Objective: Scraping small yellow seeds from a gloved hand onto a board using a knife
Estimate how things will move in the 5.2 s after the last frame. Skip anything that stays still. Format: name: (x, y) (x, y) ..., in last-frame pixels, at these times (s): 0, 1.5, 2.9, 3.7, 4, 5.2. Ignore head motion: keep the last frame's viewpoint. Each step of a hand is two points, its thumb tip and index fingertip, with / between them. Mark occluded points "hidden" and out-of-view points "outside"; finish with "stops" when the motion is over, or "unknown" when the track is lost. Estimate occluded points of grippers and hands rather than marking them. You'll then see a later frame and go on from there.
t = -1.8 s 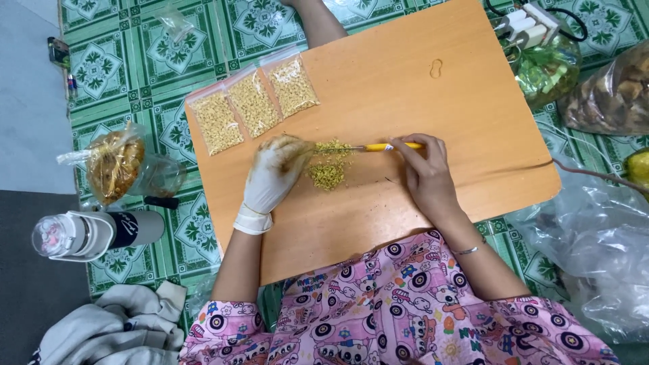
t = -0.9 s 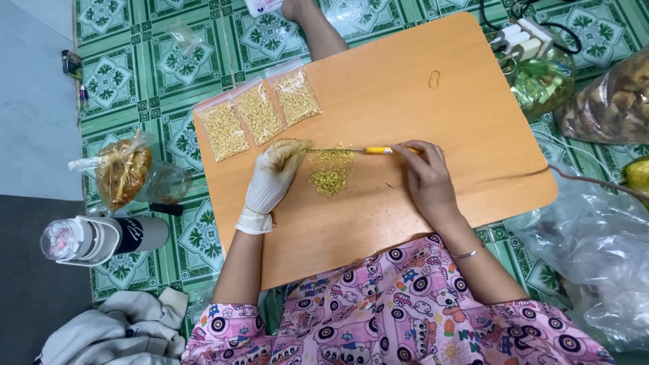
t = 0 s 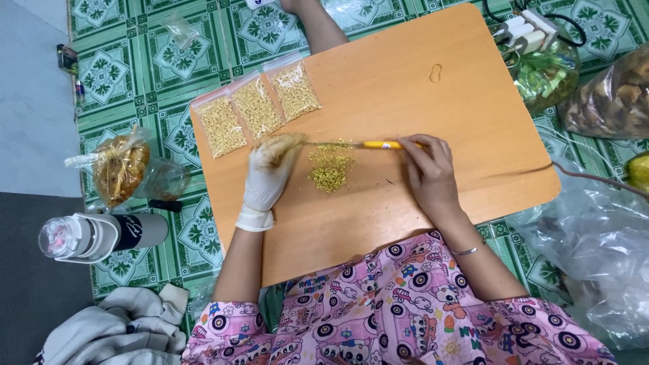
yellow-handled knife: (365, 145) (370, 145) (366, 155) (365, 165) (362, 162) (364, 159)
left hand: (301, 149)/(303, 142) (310, 148)/(318, 140) (307, 156)/(310, 153) (307, 167)/(310, 165) stops
right hand: (408, 154)/(396, 140) (410, 153)/(399, 143) (401, 165)/(392, 152) (402, 173)/(395, 170) (404, 168)/(390, 162) (409, 166)/(392, 159)

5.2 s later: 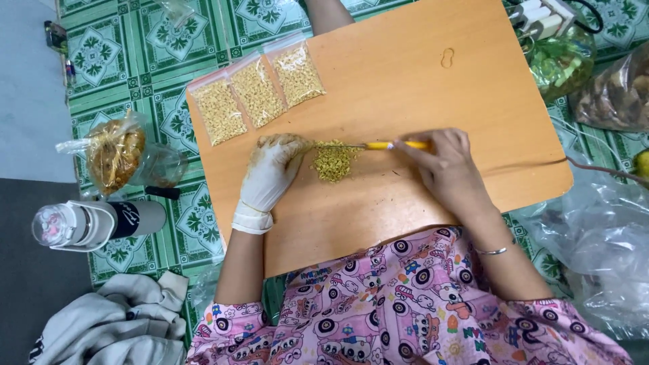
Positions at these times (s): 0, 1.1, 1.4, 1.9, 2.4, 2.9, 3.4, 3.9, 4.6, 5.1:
yellow-handled knife: (368, 146) (368, 148) (369, 148) (369, 144) (369, 146) (366, 148) (366, 153) (366, 156) (364, 157) (366, 162)
left hand: (305, 153)/(311, 150) (306, 149)/(305, 149) (307, 144)/(304, 147) (305, 139)/(305, 142) (300, 138)/(305, 139) (296, 148)/(302, 144) (298, 152)/(299, 154) (304, 154)/(303, 158) (300, 161)/(302, 158) (303, 169)/(304, 166)
right hand: (415, 154)/(397, 146) (413, 160)/(396, 151) (415, 160)/(396, 151) (415, 157)/(397, 147) (412, 159)/(395, 149) (407, 161)/(390, 153) (406, 164)/(392, 155) (407, 165)/(392, 158) stops

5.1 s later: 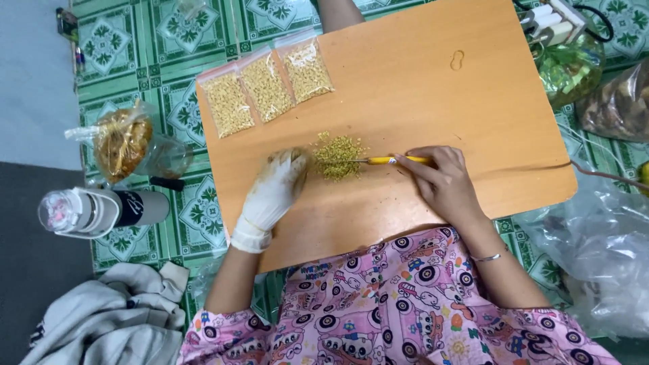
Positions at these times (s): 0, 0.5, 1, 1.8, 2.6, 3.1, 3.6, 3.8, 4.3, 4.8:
left hand: (306, 165)/(308, 162) (305, 168)/(307, 166) (304, 181)/(306, 163) (289, 175)/(301, 162) (314, 180)/(316, 170) (315, 186)/(316, 175) (323, 192)/(319, 187) (323, 189)/(322, 187) (324, 187)/(320, 184) (321, 191)/(321, 179)

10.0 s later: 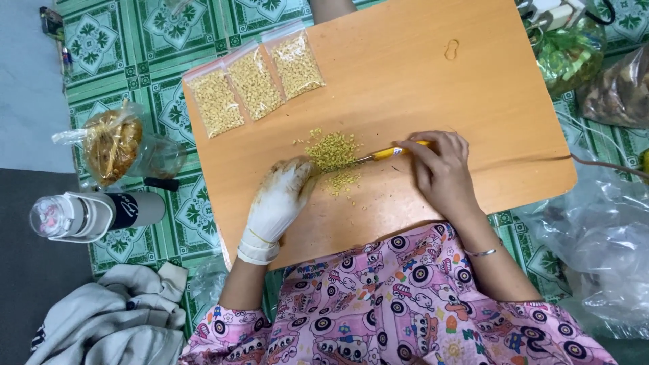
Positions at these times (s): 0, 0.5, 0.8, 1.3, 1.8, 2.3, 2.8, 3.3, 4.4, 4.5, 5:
yellow-handled knife: (374, 156) (368, 155) (367, 156) (368, 156) (371, 153) (372, 150) (371, 146) (355, 117) (346, 122) (350, 127) (334, 88)
left hand: (317, 180)/(314, 170) (308, 172)/(302, 174) (308, 173)/(304, 167) (312, 172)/(310, 171) (311, 167)/(308, 163) (308, 163)/(306, 155) (309, 152)/(303, 147) (293, 149)/(290, 142) (302, 162)/(295, 162) (303, 167)/(296, 165) (287, 132)/(284, 128)
right hand: (415, 152)/(399, 147) (408, 157)/(394, 149) (408, 158)/(392, 150) (411, 158)/(392, 148) (413, 157)/(393, 146) (414, 156)/(395, 145) (412, 155)/(394, 144) (407, 113)/(387, 106) (386, 104)/(372, 102) (390, 108)/(375, 104) (371, 71)/(360, 68)

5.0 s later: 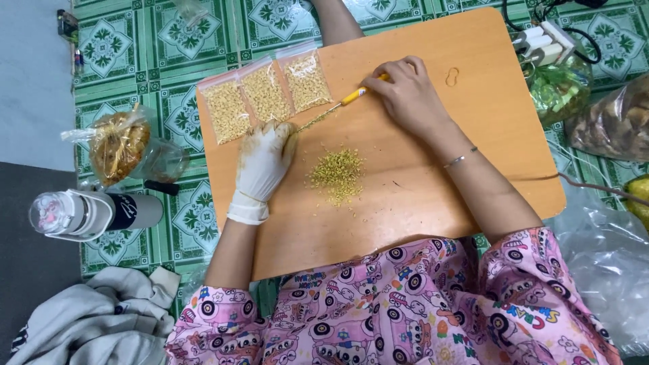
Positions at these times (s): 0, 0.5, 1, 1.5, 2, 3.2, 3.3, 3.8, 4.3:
yellow-handled knife: (344, 101) (353, 129) (387, 134) (393, 169) (368, 178) (379, 216) (377, 207) (372, 193) (366, 184)
left hand: (295, 140)/(293, 136) (304, 159)/(299, 158) (324, 139)/(322, 139) (347, 128)/(341, 131) (311, 152)/(311, 150) (318, 231)/(321, 226) (314, 223)/(318, 217) (307, 214)/(311, 196) (305, 204)/(305, 190)
right hand: (379, 88)/(369, 85) (390, 118)/(379, 114) (434, 143)/(417, 131) (422, 199)/(415, 184) (399, 203)/(393, 188) (412, 220)/(410, 209) (408, 209)/(406, 198) (407, 198)/(403, 186) (399, 187)/(396, 177)

